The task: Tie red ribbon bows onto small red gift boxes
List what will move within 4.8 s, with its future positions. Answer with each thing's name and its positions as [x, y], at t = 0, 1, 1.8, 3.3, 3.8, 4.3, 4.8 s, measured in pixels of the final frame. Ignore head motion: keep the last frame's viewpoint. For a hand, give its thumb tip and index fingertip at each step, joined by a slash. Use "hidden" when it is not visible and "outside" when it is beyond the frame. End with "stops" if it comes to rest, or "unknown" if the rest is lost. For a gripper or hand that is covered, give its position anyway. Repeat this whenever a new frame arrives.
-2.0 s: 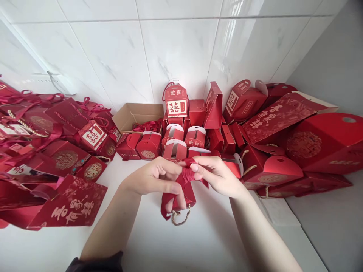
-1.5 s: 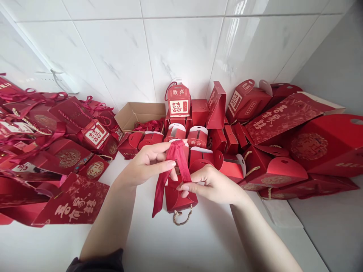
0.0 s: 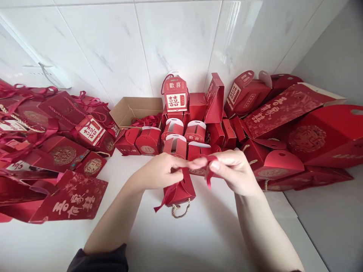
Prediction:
red satin ribbon: [190, 167] [185, 147] [177, 174] [235, 214] [205, 195] stops
left hand: [178, 174]/[176, 180] [175, 150]/[178, 157] [169, 156]/[170, 167] [148, 171]/[150, 179] [186, 174]/[182, 181] [181, 172]/[178, 178] [181, 181]/[178, 179]
right hand: [207, 166]/[194, 165] [226, 159]/[218, 158] [322, 149]/[303, 127] unknown

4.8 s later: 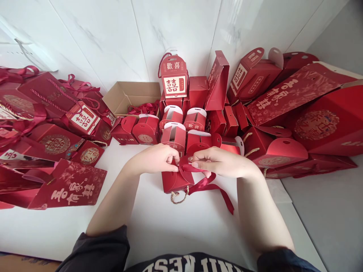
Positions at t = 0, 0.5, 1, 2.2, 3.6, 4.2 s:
red satin ribbon: [202, 184] [202, 185] [192, 188] [185, 188] [188, 193] [187, 193]
left hand: [179, 170]/[176, 167] [182, 172]/[179, 169] [172, 161]/[170, 165] [160, 165]/[168, 155] [163, 163]/[163, 163] [157, 154]/[153, 157]
right hand: [193, 164]/[206, 171] [192, 168]/[204, 174] [182, 157]/[177, 157] [173, 164]/[178, 174] [173, 168]/[178, 176] [172, 166]/[174, 175]

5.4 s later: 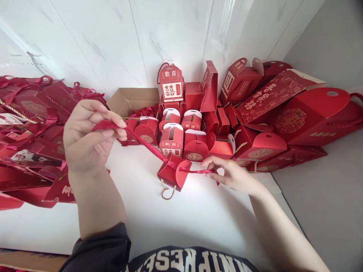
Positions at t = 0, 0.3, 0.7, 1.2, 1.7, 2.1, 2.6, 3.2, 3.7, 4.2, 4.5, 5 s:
small red gift box with gold rope handle: [174, 173] [174, 173] [174, 173] [174, 173] [187, 184] [194, 185] [180, 178] [183, 182] [184, 182] [190, 179] [189, 174] [190, 178]
red satin ribbon: [159, 154] [166, 160] [184, 170] [203, 150] [202, 152] [205, 150] [191, 137] [194, 139] [193, 137] [198, 143] [201, 140] [197, 140]
left hand: [114, 131]/[106, 111] [123, 120]/[124, 115] [161, 103]/[167, 105] [206, 130]/[192, 121] [213, 116]/[193, 112] [218, 125]/[205, 127] [205, 130]/[204, 137] [207, 138]/[204, 146] [210, 134]/[196, 148] [195, 179]/[192, 153] [193, 174]/[194, 158] [195, 175]/[198, 169]
right hand: [208, 174]/[203, 168] [226, 160]/[227, 157] [226, 137]/[234, 117] [216, 130]/[216, 126] [209, 124]/[212, 118] [209, 103]/[215, 103] [211, 106]/[200, 117] [207, 121]/[205, 129] [208, 117]/[200, 131] [205, 116]/[207, 125] [206, 114]/[210, 125] [201, 112]/[204, 123]

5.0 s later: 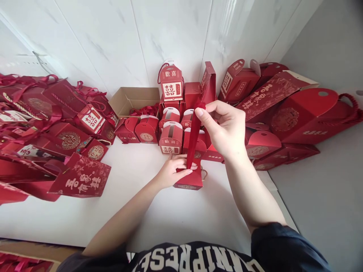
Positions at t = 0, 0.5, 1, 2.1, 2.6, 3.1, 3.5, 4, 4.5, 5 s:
small red gift box with gold rope handle: [189, 175] [189, 176] [190, 175] [182, 177] [183, 181] [182, 188] [185, 185] stops
red satin ribbon: [194, 136] [198, 136] [197, 135] [203, 149] [155, 183] [160, 188] [174, 182] [179, 182] [168, 187] [169, 186]
left hand: [192, 171]/[196, 166] [194, 176]/[190, 168] [194, 174]/[195, 168] [184, 175]/[185, 175] [190, 174]/[194, 169] [184, 180]/[181, 176] [184, 183]/[187, 183] [182, 179]/[186, 184] [184, 181]/[187, 183] [184, 182]/[193, 178]
right hand: [197, 109]/[201, 119] [205, 107]/[210, 119] [200, 109]/[204, 120] [219, 132]/[223, 139] [171, 152]/[152, 142] [186, 180]/[176, 181] [195, 156]/[195, 167] [230, 169]/[237, 180] [186, 175]/[192, 178] [191, 172]/[187, 171]

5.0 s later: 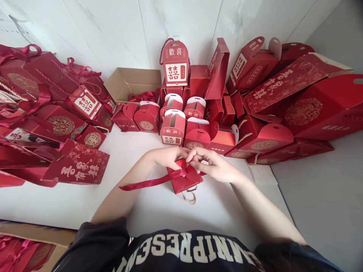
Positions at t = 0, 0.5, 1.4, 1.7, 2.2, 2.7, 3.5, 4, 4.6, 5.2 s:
red satin ribbon: [168, 178] [173, 177] [184, 169] [144, 162] [167, 175] [186, 169] [187, 164] [183, 166] [165, 159] [168, 164]
right hand: [192, 164]/[189, 163] [194, 167]/[193, 168] [187, 153]/[184, 155] [148, 179]/[130, 174] [191, 161]/[189, 162] [227, 140]/[227, 138] [193, 157]/[192, 164] [179, 155]/[185, 165] [168, 146]/[167, 148] [190, 166]/[196, 165]

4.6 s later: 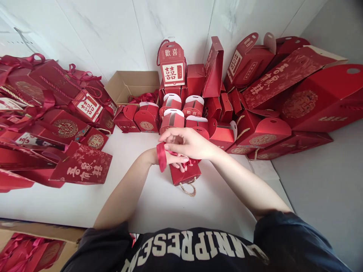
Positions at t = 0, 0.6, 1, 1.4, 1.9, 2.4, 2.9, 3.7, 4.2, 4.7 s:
red satin ribbon: [164, 156] [167, 161] [166, 162] [167, 162] [166, 163] [177, 171] [185, 183] [177, 180] stops
left hand: [190, 162]/[188, 166] [186, 161]/[190, 166] [183, 159]/[192, 163] [184, 158]/[190, 163] [179, 161]/[189, 165] [186, 170]/[187, 166] [174, 163]/[184, 162] [176, 163]/[182, 165] stops
right hand: [167, 144]/[166, 146] [189, 162]/[195, 162] [191, 170]/[195, 169] [194, 161]/[193, 162] [192, 179]/[188, 177] [194, 164]/[192, 163] [191, 161]/[184, 160] [189, 161]/[185, 159] [190, 164]/[188, 163] [193, 164]/[193, 165]

